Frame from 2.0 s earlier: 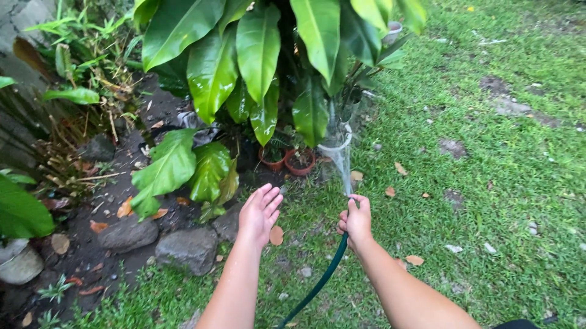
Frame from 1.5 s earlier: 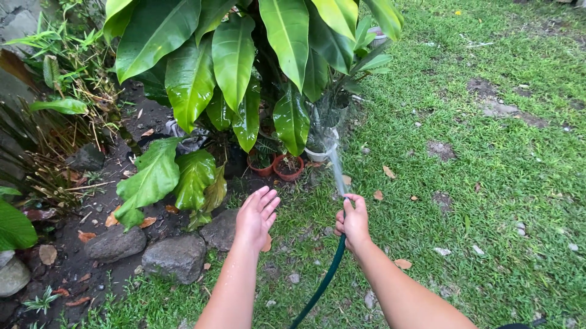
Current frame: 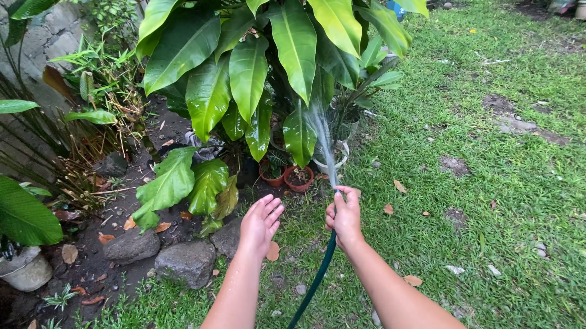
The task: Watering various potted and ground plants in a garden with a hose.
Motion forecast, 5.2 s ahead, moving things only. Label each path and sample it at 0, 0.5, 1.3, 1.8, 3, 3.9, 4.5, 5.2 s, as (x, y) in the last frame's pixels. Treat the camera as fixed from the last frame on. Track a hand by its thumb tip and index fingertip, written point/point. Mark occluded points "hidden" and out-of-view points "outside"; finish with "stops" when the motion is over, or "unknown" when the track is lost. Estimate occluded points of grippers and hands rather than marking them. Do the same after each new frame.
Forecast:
green garden hose: (324, 265) (334, 275) (341, 286) (340, 286) (338, 262) (341, 259) (336, 258) (335, 273)
left hand: (260, 202)/(272, 195) (260, 204)/(272, 198) (266, 204)/(278, 199) (264, 206)/(275, 200) (267, 202)/(278, 197) (273, 200)/(284, 195) (267, 200)/(278, 196) (259, 204)/(270, 199)
right hand: (338, 193)/(334, 190) (349, 204)/(346, 201) (358, 214)/(355, 212) (355, 214)/(353, 212) (360, 183)/(356, 180) (367, 178)/(364, 176) (359, 178)/(356, 176) (353, 193)/(350, 193)

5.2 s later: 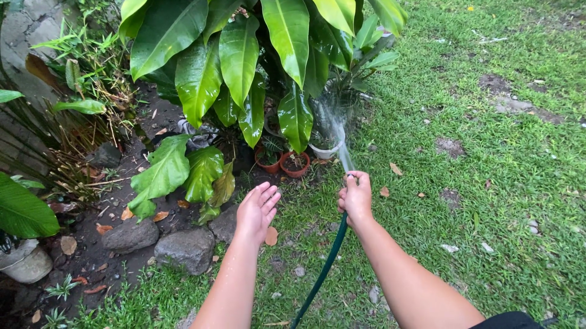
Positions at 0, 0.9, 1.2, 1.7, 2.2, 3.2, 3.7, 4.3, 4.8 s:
green garden hose: (333, 253) (331, 263) (322, 259) (312, 254) (308, 244) (319, 137) (308, 147) (287, 143) (291, 125)
left hand: (257, 188)/(268, 183) (256, 186)/(268, 181) (250, 185)/(262, 180) (235, 188)/(247, 181) (232, 180)/(243, 174) (202, 80)/(215, 77) (189, 73)/(203, 71) (164, 83)/(177, 81) (162, 70)/(176, 69)
right hand: (350, 175)/(348, 175) (345, 181)/(343, 179) (322, 180)/(321, 178) (306, 179)/(304, 179) (303, 172)/(301, 172) (295, 26)/(293, 26) (269, 49)/(265, 50) (244, 42)/(239, 42) (266, 12)/(264, 12)

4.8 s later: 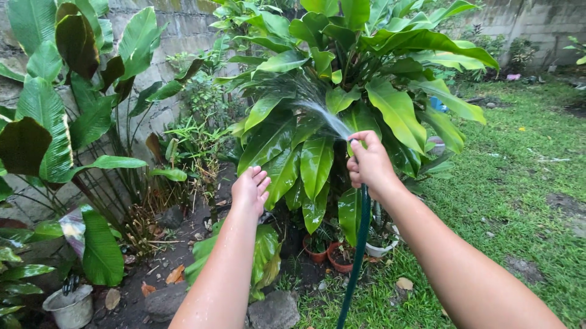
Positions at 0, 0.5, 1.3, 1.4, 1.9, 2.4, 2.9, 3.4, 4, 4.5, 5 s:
green garden hose: (362, 239) (382, 240) (397, 223) (405, 216) (432, 185) (448, 172) (454, 148) (447, 146) (423, 156) (437, 154) (467, 166)
left hand: (251, 169)/(260, 168) (277, 163)/(286, 162) (307, 129)/(316, 130) (306, 127)/(316, 128) (296, 103)/(306, 105) (291, 85)/(301, 89) (283, 69)/(293, 75) (279, 73)/(289, 78) (289, 56)/(297, 61) (292, 57)/(301, 63) (311, 72)/(319, 78)
right hand: (352, 143)/(349, 142) (385, 136)/(383, 136) (410, 99)/(405, 96) (418, 93)/(414, 91) (438, 60)/(432, 61) outside/(433, 8) outside outside outside (422, 8)/(416, 12) (487, 13)/(482, 16)

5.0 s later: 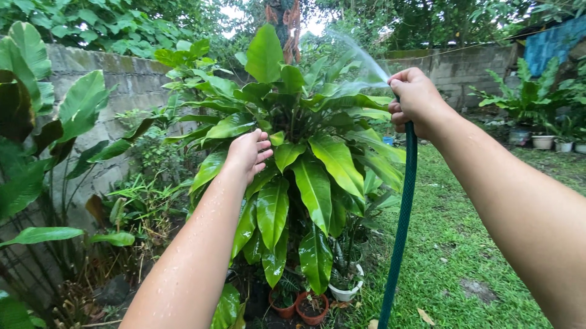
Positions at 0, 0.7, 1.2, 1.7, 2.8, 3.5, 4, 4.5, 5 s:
green garden hose: (406, 206) (424, 232) (421, 243) (433, 262) (454, 298) (447, 316) (398, 270) (347, 237) (311, 229)
left hand: (258, 131)/(267, 135) (264, 145)/(272, 150) (271, 156)/(278, 160) (273, 167)/(280, 171) (285, 177)/(293, 181) (283, 179)/(292, 183) (265, 171)/(273, 175) (246, 151)/(255, 154) (218, 146)/(227, 149)
right hand: (393, 81)/(390, 82) (408, 127)/(406, 128) (400, 145)/(398, 146) (417, 170)/(415, 171) (450, 200)/(445, 207) (406, 216)/(409, 223) (369, 185)/(370, 185) (323, 162)/(324, 159) (281, 135)/(283, 134)

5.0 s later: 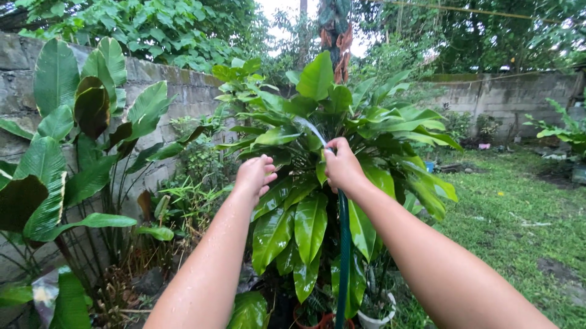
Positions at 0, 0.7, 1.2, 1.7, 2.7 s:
green garden hose: (345, 245) (375, 238) (388, 230) (385, 250) (422, 322)
left hand: (265, 157)/(271, 160) (264, 158)/(271, 161) (290, 150)/(297, 153) (291, 144)/(298, 147) (293, 187)/(299, 189)
right hand: (324, 152)/(325, 150) (362, 142)/(364, 139) (371, 141)/(372, 140) (371, 142)/(372, 140) (400, 210)/(400, 209)

